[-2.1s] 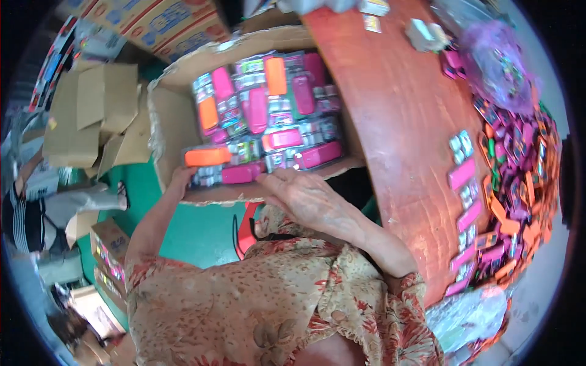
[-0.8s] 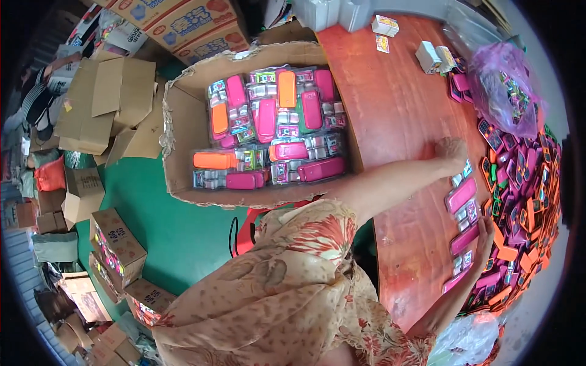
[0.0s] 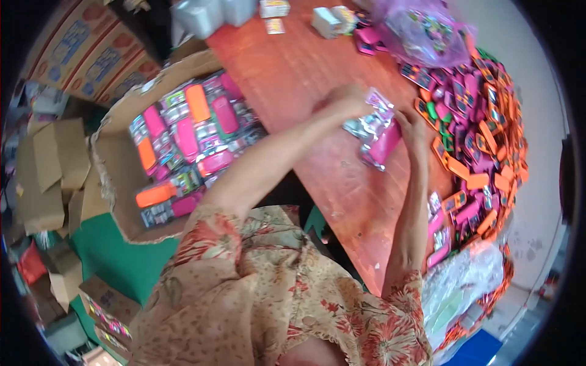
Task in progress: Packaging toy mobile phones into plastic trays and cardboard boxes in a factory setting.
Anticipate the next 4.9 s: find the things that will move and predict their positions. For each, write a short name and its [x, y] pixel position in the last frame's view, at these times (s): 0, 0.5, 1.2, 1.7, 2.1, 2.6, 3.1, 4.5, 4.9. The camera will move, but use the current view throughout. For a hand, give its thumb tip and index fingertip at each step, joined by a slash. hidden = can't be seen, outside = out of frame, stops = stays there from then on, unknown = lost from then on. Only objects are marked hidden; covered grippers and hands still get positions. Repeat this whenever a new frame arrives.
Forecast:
packaged pink toy phone with blue card: [365, 135] [365, 142] [145, 138] [130, 128] [138, 121] hidden hidden hidden hidden
packaged pink toy phone: [382, 130] [376, 138] [152, 132] [130, 126] [137, 120] [146, 122] stops
packaged pink toy phone: [435, 214] [435, 214] [435, 214] [435, 214] [435, 214] [401, 196] [390, 189] [361, 174] [363, 168]
packaged pink toy phone: [440, 247] [440, 247] [440, 247] [440, 247] [445, 241] [422, 232] [415, 212] [355, 187] [362, 175]
left hand: [379, 113]/[362, 103] [368, 123]/[356, 118] [138, 136]/[145, 126] [120, 134]/[121, 128] [117, 121]/[120, 131] [118, 112]/[115, 107] [393, 166]/[389, 166] [371, 160]/[367, 129] [361, 162]/[344, 152]
right hand: [397, 114]/[396, 113] [395, 130]/[395, 126] [299, 138]/[309, 110] [317, 186]/[323, 162] [441, 232]/[452, 232] [409, 224]/[426, 220] [430, 216]/[429, 216] [380, 177]/[392, 163] [382, 205]/[392, 191]

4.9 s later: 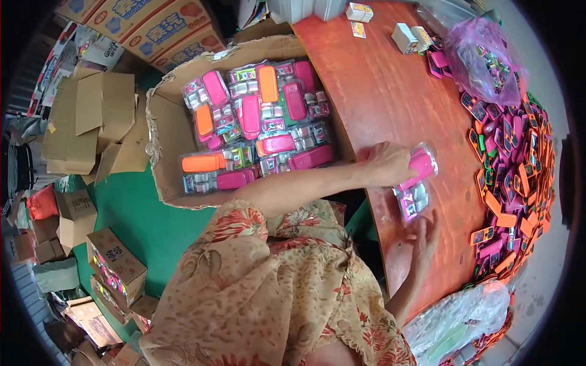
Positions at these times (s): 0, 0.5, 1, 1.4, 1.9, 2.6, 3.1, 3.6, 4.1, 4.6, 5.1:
packaged pink toy phone: [415, 181] [366, 158] [202, 129] [210, 126] [210, 122] [211, 118] [209, 115] stops
packaged pink toy phone: [414, 188] [365, 162] [202, 131] [210, 129] [210, 125] [212, 122] stops
stack of clear plastic trays: hidden hidden hidden hidden hidden hidden hidden outside outside [380, 89] [414, 159]
left hand: [414, 175]/[400, 162] [358, 157]/[363, 151] [200, 132]/[210, 130] [206, 125]/[215, 126] [205, 125]/[212, 127] [207, 118]/[203, 125] [229, 122]/[209, 106] [227, 115]/[207, 102] [307, 5]/outside [365, 123]/[367, 114] [402, 201]/[409, 179]
right hand: [422, 222]/[433, 210] [391, 181]/[405, 160] [295, 174]/[296, 147] [300, 190]/[297, 172] [303, 197]/[302, 180] [301, 204]/[301, 190] [303, 205]/[302, 189] [313, 197]/[314, 185] [344, 173]/[344, 158] [412, 155]/[417, 141] [409, 199]/[417, 189]

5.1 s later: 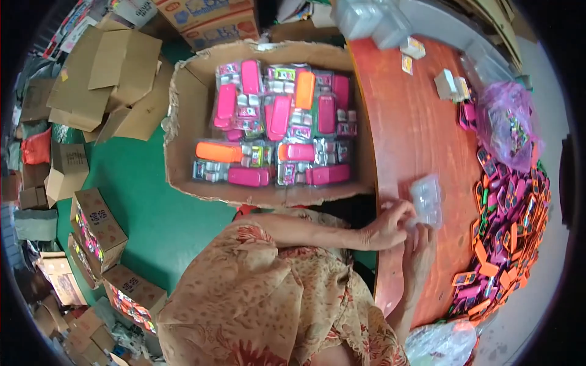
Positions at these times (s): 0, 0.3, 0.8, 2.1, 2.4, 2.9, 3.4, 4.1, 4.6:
stack of clear plastic trays: [426, 201] [425, 220] [401, 247] [428, 274] [431, 293] [432, 273] [427, 266] [428, 279] [427, 278]
orange toy phone: [464, 278] [464, 278] [464, 278] [464, 278] [464, 278] [464, 278] [473, 261] [414, 304] [415, 304]
clear plastic tray: hidden hidden hidden [446, 290] [443, 296] [442, 303] stops
left hand: [404, 234]/[415, 216] [418, 236]/[419, 255] [403, 255]/[409, 267] [412, 264]/[405, 275] [421, 281]/[412, 290] [425, 253]/[415, 268] [418, 245]/[408, 261] [418, 262]/[408, 275] [415, 262]/[406, 275]
right hand: [411, 234]/[419, 226] [406, 254]/[409, 250] [390, 277]/[392, 275] [427, 314]/[428, 313] [426, 310]/[433, 306] [455, 277]/[462, 279] [465, 263]/[469, 265] [403, 307]/[420, 305] [408, 306]/[420, 300]

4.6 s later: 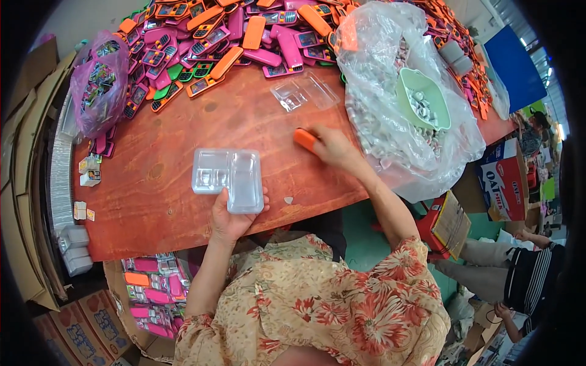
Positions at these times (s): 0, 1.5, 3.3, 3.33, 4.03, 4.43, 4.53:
stack of clear plastic trays: [229, 178] [246, 176] [207, 200] [208, 200] [236, 200] [180, 201] [186, 202]
orange toy phone: [308, 141] [324, 93] stops
clear plastic tray: hidden hidden [238, 123] [237, 125] [249, 110] stops
left hand: [223, 189]/[257, 178] [245, 192]/[275, 185] [201, 211]/[230, 198] [205, 212]/[232, 198] [232, 224]/[255, 205] [172, 215]/[204, 202] [178, 216]/[209, 203]
right hand: [317, 144]/[309, 128] [271, 217]/[272, 212] [253, 146]/[258, 139] [250, 161]/[254, 153] [266, 237]/[269, 236] [299, 202]/[295, 192] [306, 180]/[304, 167]

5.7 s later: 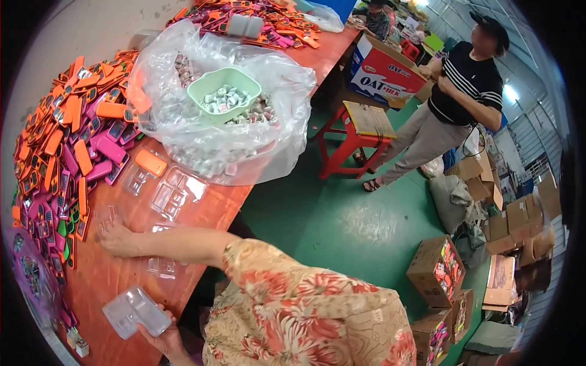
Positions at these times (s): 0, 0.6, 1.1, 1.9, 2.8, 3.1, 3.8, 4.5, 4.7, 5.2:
stack of clear plastic trays: [136, 312] [134, 312] [126, 317] [142, 328] [140, 329] [142, 334] [160, 340] [149, 320] [151, 316] [148, 313]
clear plastic tray: [112, 220] [118, 212] stops
clear plastic tray: hidden hidden hidden [110, 298] [104, 248] [102, 247] [99, 252] stops
left hand: [138, 324]/[149, 304] [136, 325]/[147, 303] [142, 327]/[144, 308] [145, 337]/[155, 313] [145, 338]/[154, 314] [147, 344]/[154, 319] [164, 354]/[177, 328] [155, 332]/[167, 305] [156, 327]/[168, 301] [151, 325]/[165, 300]
right hand: [113, 253]/[111, 247] [153, 279]/[150, 273] [168, 333]/[154, 326] [113, 275]/[113, 273] [132, 215]/[127, 209] [128, 263]/[121, 258] [220, 315]/[215, 315] [202, 305]/[197, 304] [185, 263]/[171, 254] [179, 270]/[170, 258]

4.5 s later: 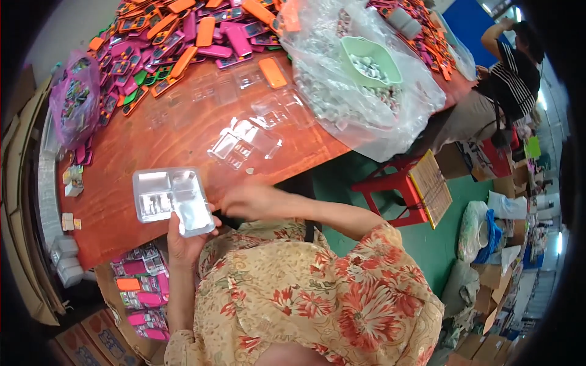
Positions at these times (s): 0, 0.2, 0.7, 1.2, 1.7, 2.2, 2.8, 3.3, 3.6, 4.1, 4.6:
stack of clear plastic trays: [173, 199] [177, 197] [175, 194] [164, 192] [157, 189] [164, 195] [159, 188] [137, 220] [155, 205] [138, 211] [128, 220]
clear plastic tray: hidden hidden hidden hidden hidden hidden hidden hidden hidden [121, 181] [137, 135]
left hand: [171, 212]/[201, 197] [176, 208]/[205, 194] [170, 204]/[200, 192] [165, 220]/[192, 200] [159, 218]/[183, 198] [169, 225]/[200, 209] [169, 223]/[199, 205] [134, 238]/[157, 212] [161, 229]/[184, 208] [142, 229]/[166, 202] [129, 235]/[150, 207]
right hand: [235, 217]/[230, 213] [245, 173]/[238, 157] [233, 176]/[234, 161] [194, 229]/[194, 222] [179, 218]/[184, 214] [192, 227]/[195, 223] [187, 217]/[191, 215] [211, 196]/[209, 189] [191, 235]/[186, 220] [149, 192]/[152, 187] [148, 157]/[147, 150]

